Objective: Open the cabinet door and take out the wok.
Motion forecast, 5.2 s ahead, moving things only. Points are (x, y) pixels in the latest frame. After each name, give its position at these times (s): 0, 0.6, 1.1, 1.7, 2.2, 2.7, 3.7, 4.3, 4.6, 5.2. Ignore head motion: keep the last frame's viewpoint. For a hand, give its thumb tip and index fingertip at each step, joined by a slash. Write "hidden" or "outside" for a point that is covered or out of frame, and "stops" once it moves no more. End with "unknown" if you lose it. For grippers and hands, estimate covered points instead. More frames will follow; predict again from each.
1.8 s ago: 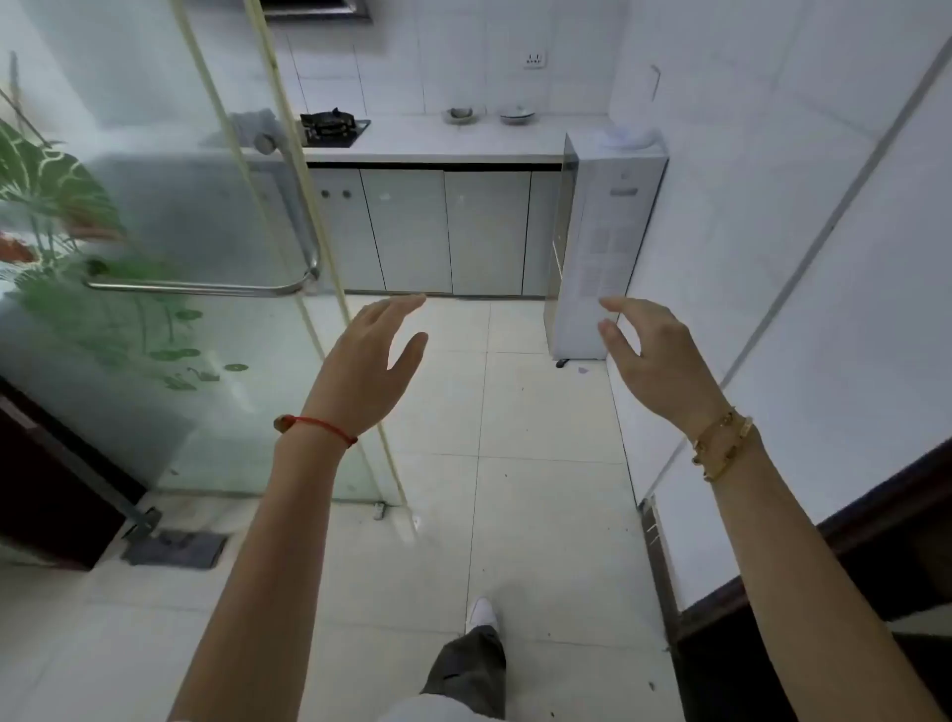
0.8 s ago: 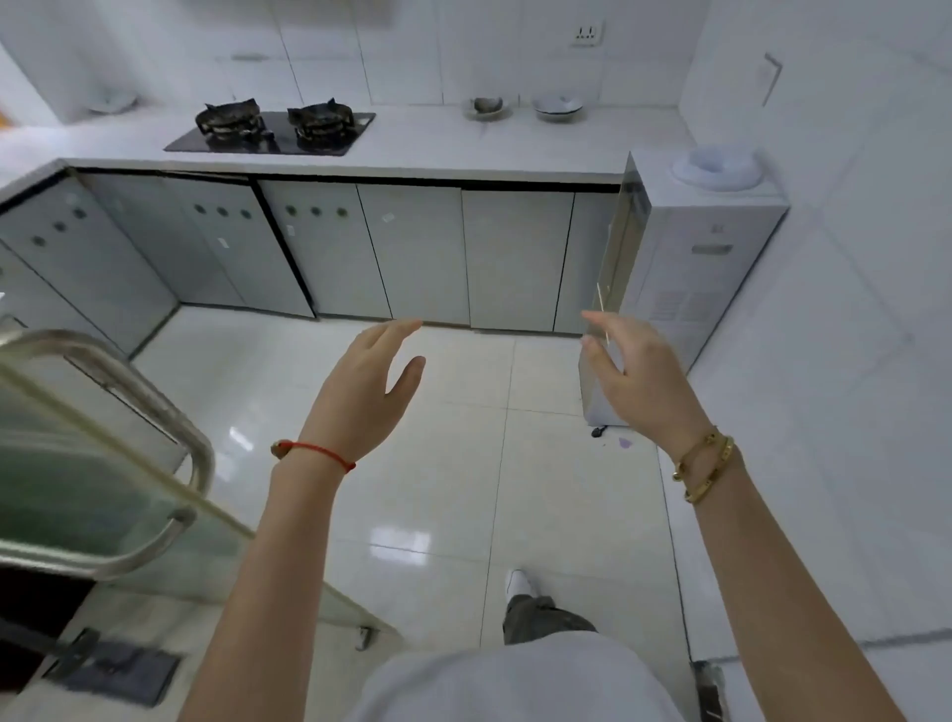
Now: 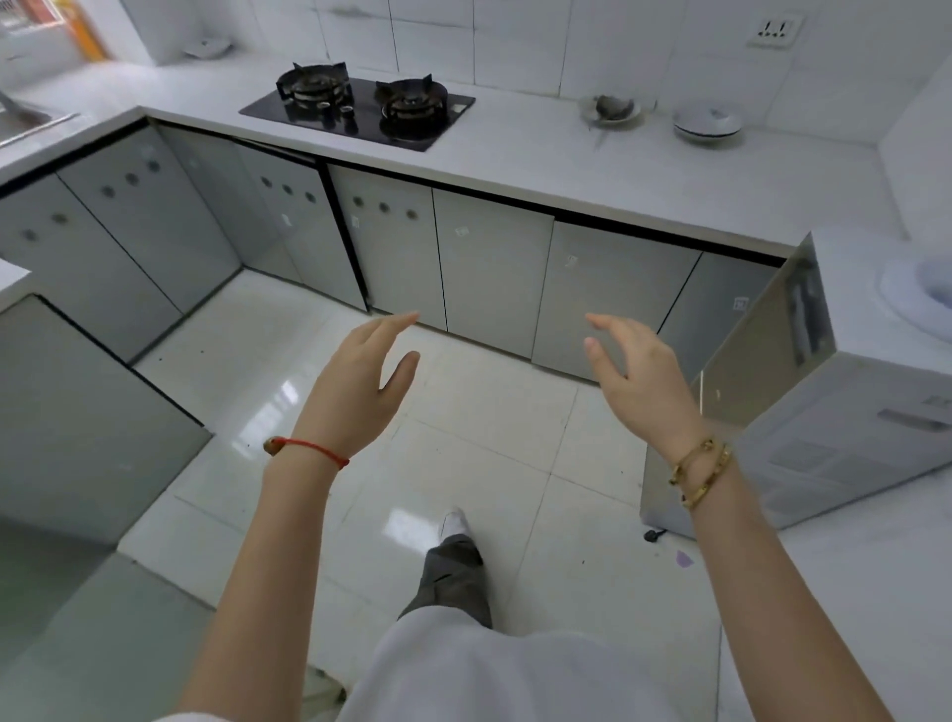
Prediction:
left hand: (411, 355)/(416, 316) (390, 183)/(397, 161) (437, 136)/(444, 120) (478, 114)/(487, 101) (481, 108)/(494, 98) (483, 131)/(496, 124) (514, 262)/(523, 252) (534, 261)/(542, 245) (537, 265)/(545, 247) (539, 277)/(548, 268)
right hand: (591, 340)/(590, 319) (509, 179)/(515, 173) (523, 144)/(529, 141) (553, 125)/(560, 125) (544, 121)/(553, 122) (536, 144)/(546, 145) (539, 262)/(547, 256) (560, 218)/(558, 231) (560, 215)/(553, 217) (552, 227)/(551, 232)

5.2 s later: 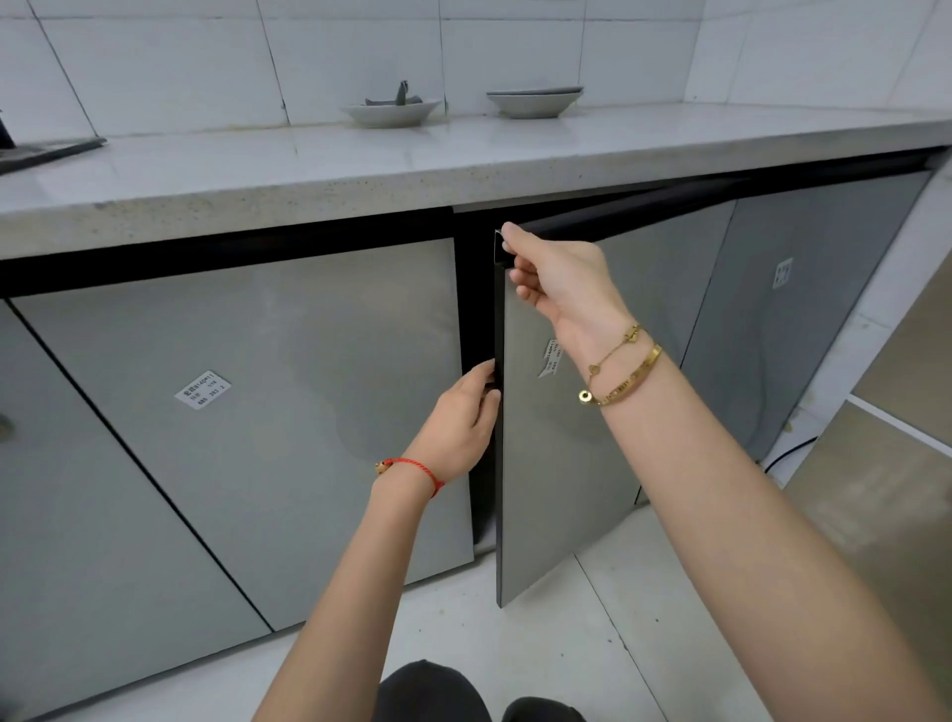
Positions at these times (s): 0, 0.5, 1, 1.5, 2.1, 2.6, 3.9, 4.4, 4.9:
grey cabinet door with black frame: (598, 387) (632, 407) (704, 430) (761, 429) (793, 419) (793, 414) (822, 416) stops
left hand: (496, 391)/(496, 364) (592, 437)/(580, 442) (738, 488)/(712, 475) (944, 519)/(884, 477) outside outside (629, 408)/(622, 369) (556, 335)/(545, 329) (547, 313)/(557, 325)
right hand: (501, 231)/(500, 251) (623, 266)/(616, 291) (832, 288)/(858, 294) outside outside outside (746, 333)/(728, 328) (598, 302)/(599, 299) (553, 316)/(561, 334)

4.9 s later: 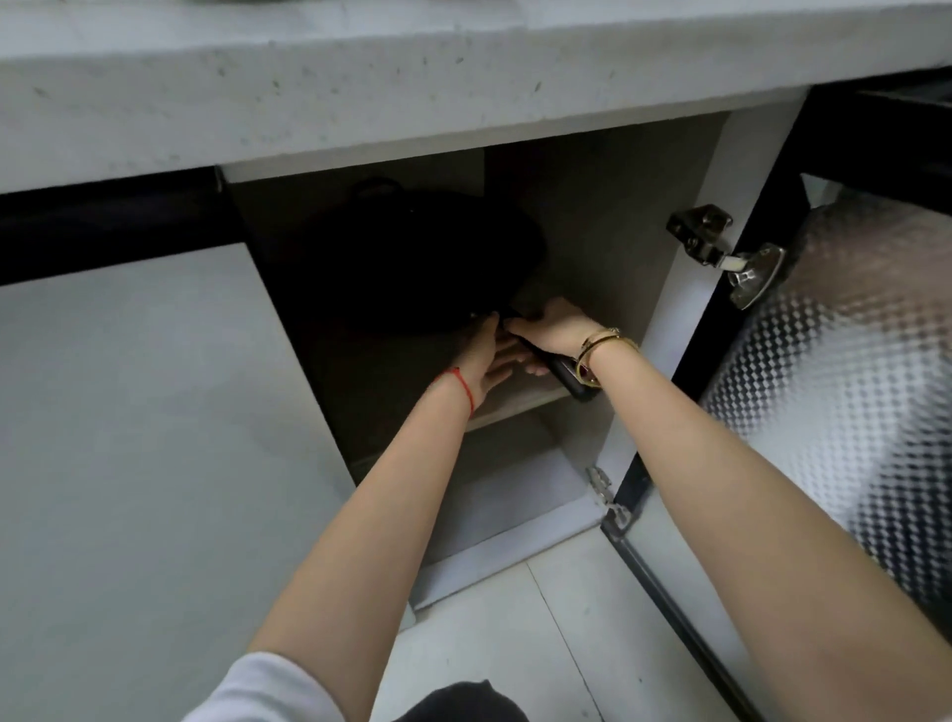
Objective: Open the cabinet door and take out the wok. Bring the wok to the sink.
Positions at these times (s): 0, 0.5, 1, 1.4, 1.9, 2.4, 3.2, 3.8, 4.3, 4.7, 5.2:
black wok with long handle: (421, 260) (428, 260) (463, 271) (538, 278) (843, 340) hidden hidden hidden hidden hidden hidden
left hand: (496, 317)/(514, 330) (497, 318)/(506, 328) (534, 376)/(546, 391) (610, 472)/(653, 495) outside unknown
right hand: (506, 324)/(519, 350) (491, 344)/(499, 354) (530, 405)/(528, 413) (597, 512)/(591, 507) unknown

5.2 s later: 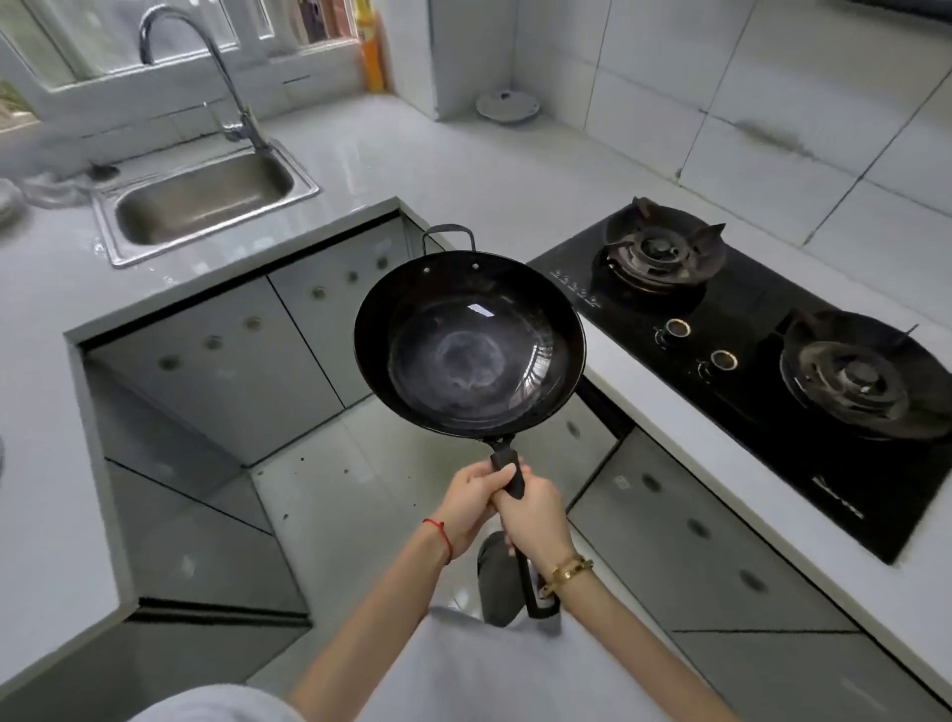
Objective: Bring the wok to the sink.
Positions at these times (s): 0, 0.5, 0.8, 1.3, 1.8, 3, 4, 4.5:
black wok with long handle: (470, 345) (468, 181) (485, 146) (502, 110) (517, 116) (519, 127) stops
left hand: (514, 470)/(528, 467) (503, 287)/(513, 285) (504, 241)/(512, 241) (481, 191)/(493, 198) (477, 184)/(488, 194) (470, 191)/(481, 202) (429, 189)/(439, 183) (444, 174)/(455, 172)
right hand: (503, 486)/(498, 490) (488, 298)/(486, 306) (491, 251)/(489, 255) (469, 192)/(476, 195) (466, 188)/(469, 191) (461, 195)/(460, 206) (478, 215)/(494, 220) (462, 180)/(482, 186)

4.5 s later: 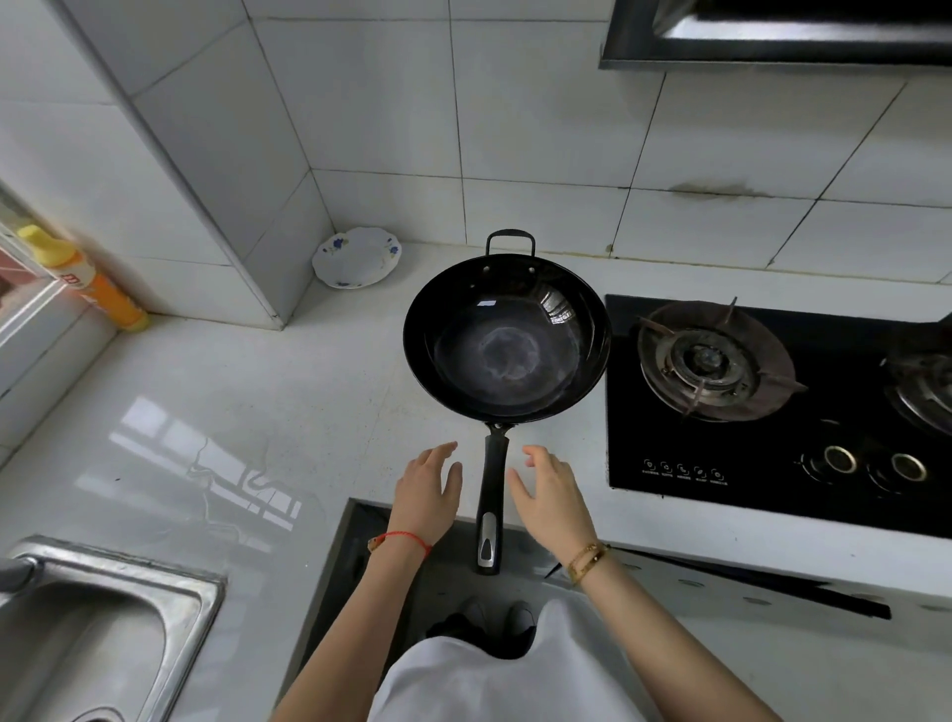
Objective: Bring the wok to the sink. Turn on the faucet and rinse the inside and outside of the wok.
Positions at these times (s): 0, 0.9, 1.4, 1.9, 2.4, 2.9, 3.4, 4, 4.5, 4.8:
black wok with long handle: (507, 339) (500, 334) (498, 334) (433, 336) (320, 464) (142, 704) outside outside outside outside
left hand: (457, 464)/(453, 441) (501, 449)/(508, 462) (502, 450)/(510, 460) (480, 460)/(489, 465) (433, 565)/(446, 565) (342, 721)/(361, 707) outside outside outside outside
right hand: (509, 469)/(522, 446) (483, 467)/(475, 485) (487, 470)/(482, 472) (466, 485)/(463, 485) (428, 594)/(421, 597) outside outside outside outside outside

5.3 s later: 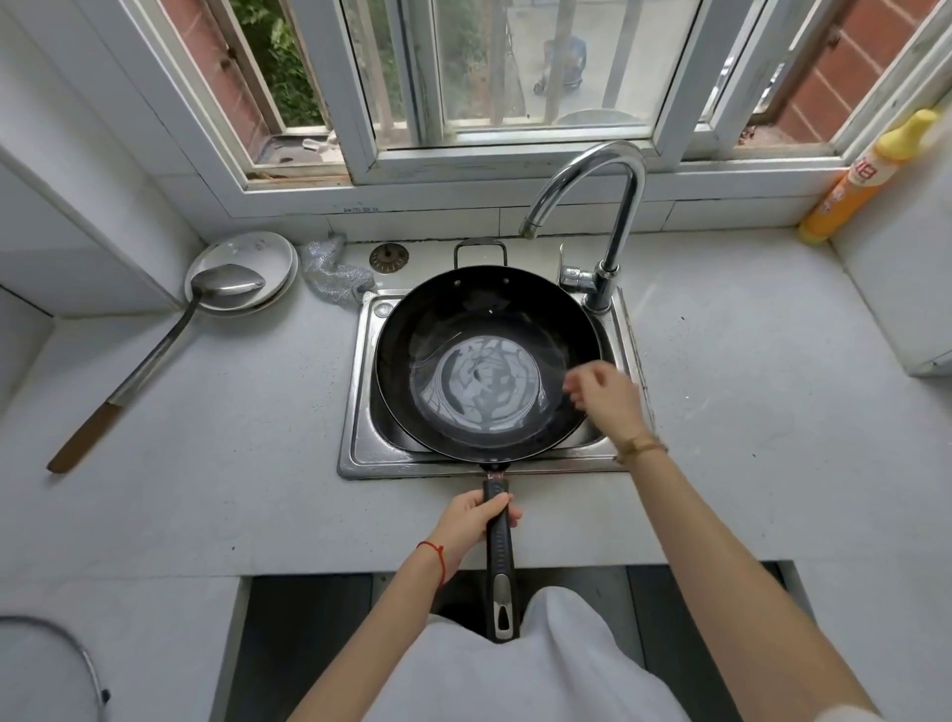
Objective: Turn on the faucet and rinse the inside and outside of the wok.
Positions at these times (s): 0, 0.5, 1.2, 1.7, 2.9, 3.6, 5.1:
left hand: (505, 496)/(514, 501) (505, 498)/(515, 503) (506, 497)/(517, 500) (505, 497)/(516, 500) (506, 496)/(518, 505) (535, 507)/(544, 513) (526, 501)/(533, 517)
right hand: (582, 375)/(564, 387) (564, 287)/(559, 264) (569, 278)/(561, 258) (556, 280)/(548, 254) (482, 525)/(481, 534) (511, 523)/(510, 543) (505, 531)/(497, 547)

